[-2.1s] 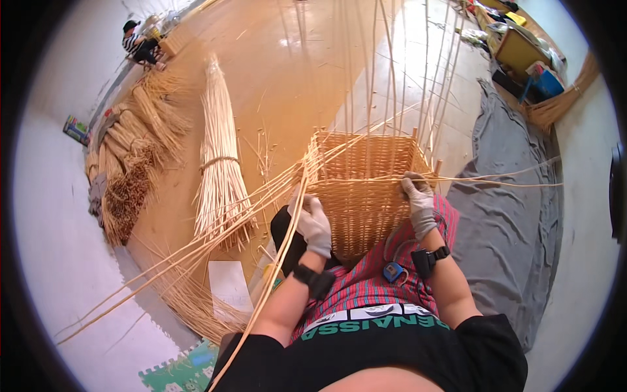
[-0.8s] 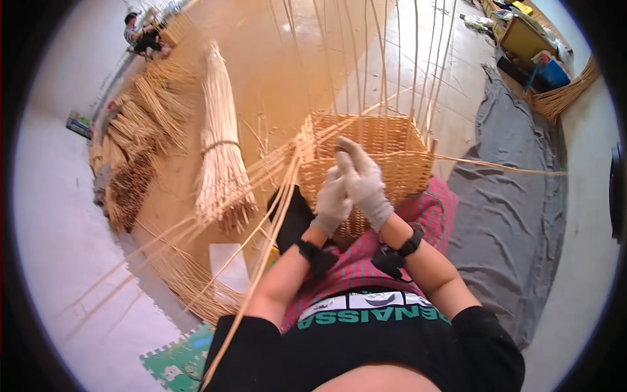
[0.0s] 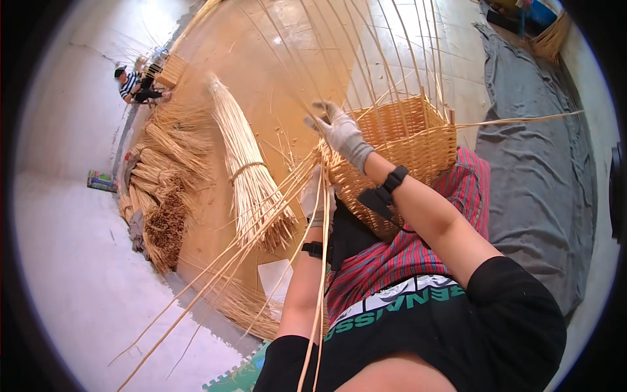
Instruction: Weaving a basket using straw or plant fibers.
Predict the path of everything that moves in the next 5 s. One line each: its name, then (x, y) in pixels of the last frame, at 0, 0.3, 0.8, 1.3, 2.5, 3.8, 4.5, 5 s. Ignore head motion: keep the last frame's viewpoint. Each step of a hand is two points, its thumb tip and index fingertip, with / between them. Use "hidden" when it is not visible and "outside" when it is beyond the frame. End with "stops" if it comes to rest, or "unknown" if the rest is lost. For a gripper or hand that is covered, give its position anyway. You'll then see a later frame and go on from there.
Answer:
left hand: (335, 180)/(322, 171) (343, 181)/(323, 176) (355, 156)/(355, 145) (366, 149)/(365, 153) (402, 128)/(393, 132) (324, 183)/(322, 183) (344, 165)/(335, 148) (340, 155)/(324, 144)
right hand: (315, 112)/(315, 109) (360, 132)/(348, 132) (395, 143)/(394, 141) (413, 135)/(406, 130) (451, 126)/(454, 124) (358, 208)/(349, 199) (406, 138)/(401, 138) (371, 114)/(375, 88)

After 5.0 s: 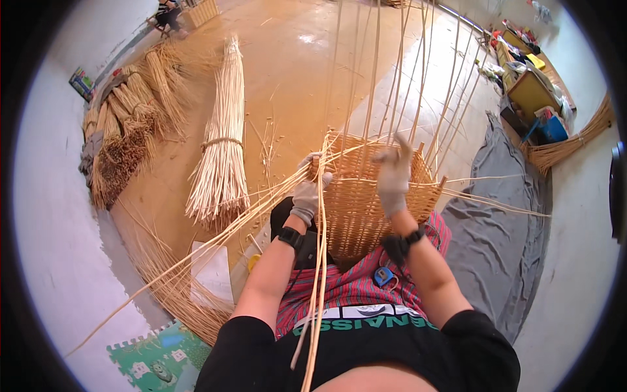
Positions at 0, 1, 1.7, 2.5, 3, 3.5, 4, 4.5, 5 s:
rectangular wicker basket: (367, 194) (375, 200) (375, 191) (378, 196) (378, 195) (372, 196) (379, 194) stops
left hand: (331, 173)/(320, 156) (377, 168)/(368, 174) (406, 174)/(394, 174) (311, 187)/(304, 181) (335, 202)/(340, 191) (348, 171)/(351, 163) (374, 157)/(359, 153) (394, 174)/(391, 149) (420, 194)/(424, 175)
right hand: (382, 151)/(397, 131) (429, 182)/(431, 174) (441, 146)/(443, 136) (293, 238)/(274, 221) (393, 168)/(397, 166) (399, 159)/(405, 144) (426, 182)/(430, 178) (445, 188)/(446, 186) (477, 185)/(480, 174)

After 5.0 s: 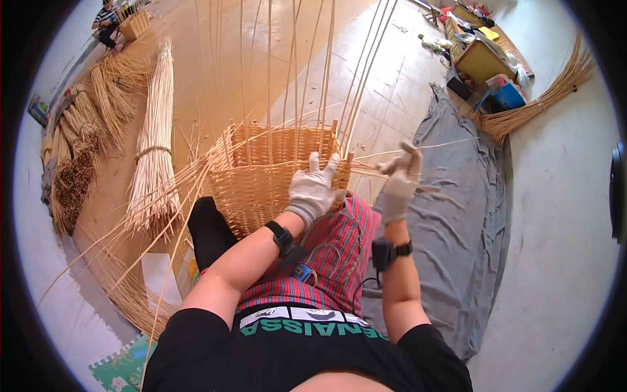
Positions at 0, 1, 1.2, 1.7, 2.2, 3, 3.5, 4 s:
rectangular wicker basket: (278, 180) (276, 191) (261, 196) (257, 188) (280, 190) (278, 192) (270, 191) (270, 187)
left hand: (329, 177)/(332, 156) (248, 211)/(250, 205) (198, 196)/(196, 195) (210, 197)/(201, 175) (231, 173)/(226, 164) (259, 171)/(259, 167) (280, 182)/(282, 159) (300, 199)/(309, 175)
right hand: (393, 159)/(397, 145) (350, 167)/(356, 162) (315, 174)/(319, 166) (213, 240)/(208, 231) (230, 121)/(228, 100) (272, 193)/(276, 181) (330, 178)/(342, 161) (334, 202)/(335, 188)

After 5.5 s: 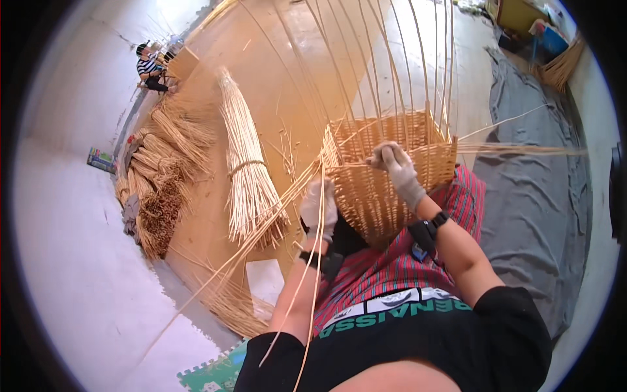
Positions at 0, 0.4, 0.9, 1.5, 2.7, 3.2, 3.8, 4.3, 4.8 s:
rectangular wicker basket: (386, 174) (389, 173) (387, 171) (390, 166) (382, 161) (373, 165) (375, 164) (375, 170) (387, 168)
left hand: (341, 186)/(328, 173) (355, 158)/(358, 155) (365, 149)/(355, 154) (412, 148)/(406, 134) (455, 139)/(458, 127) (323, 188)/(318, 180) (336, 169)/(329, 156) (335, 168)/(326, 159) (373, 152)/(371, 159)
right hand: (387, 151)/(380, 155) (361, 123)/(358, 109) (409, 155)/(406, 152) (462, 136)/(465, 126) (452, 128)/(453, 134) (329, 215)/(319, 202) (385, 160)/(380, 158) (400, 155)/(396, 149) (386, 120)/(384, 98)

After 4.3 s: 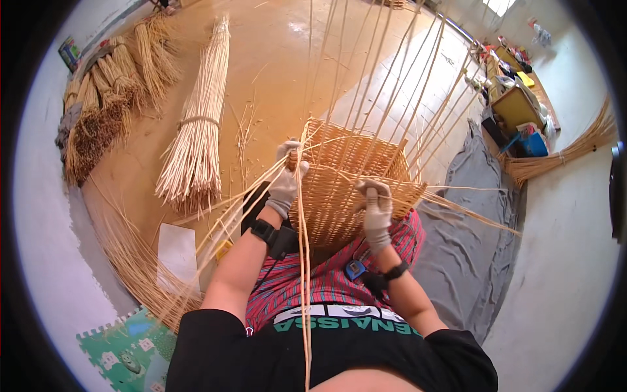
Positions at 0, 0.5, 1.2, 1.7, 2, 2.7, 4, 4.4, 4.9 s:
left hand: (305, 165)/(300, 152) (347, 166)/(340, 171) (372, 190)/(390, 170) (290, 167)/(284, 165) (287, 185)/(282, 179) (337, 184)/(352, 158) (298, 178)/(283, 164) (315, 157)/(305, 147) (301, 166)/(288, 161)
right hand: (374, 181)/(373, 174) (377, 144)/(387, 125) (432, 203)/(440, 191) (299, 212)/(294, 203) (335, 194)/(332, 184) (391, 166)/(400, 150) (295, 207)/(293, 199) (338, 135)/(346, 119) (382, 181)/(382, 176)

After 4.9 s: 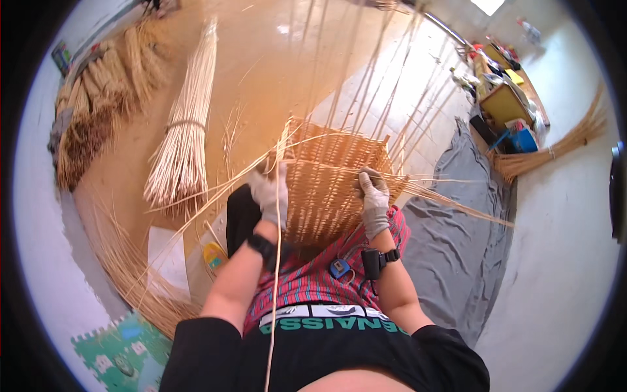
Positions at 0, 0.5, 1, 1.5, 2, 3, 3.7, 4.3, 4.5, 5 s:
left hand: (282, 166)/(269, 161) (328, 159)/(316, 166) (325, 160)/(322, 153) (328, 161)/(332, 154) (329, 163)/(336, 159) (213, 339)/(212, 337) (212, 294)/(205, 292) (206, 303)/(199, 300) (204, 298)/(194, 296) (203, 313)/(197, 312)
right hand: (364, 179)/(364, 174) (370, 144)/(378, 132) (359, 170)/(368, 166) (365, 168)/(367, 163) (344, 175)/(340, 170) (356, 161)/(370, 154) (359, 169)/(370, 165) (358, 165)/(376, 157) (360, 165)/(383, 152) (362, 163)/(385, 151)

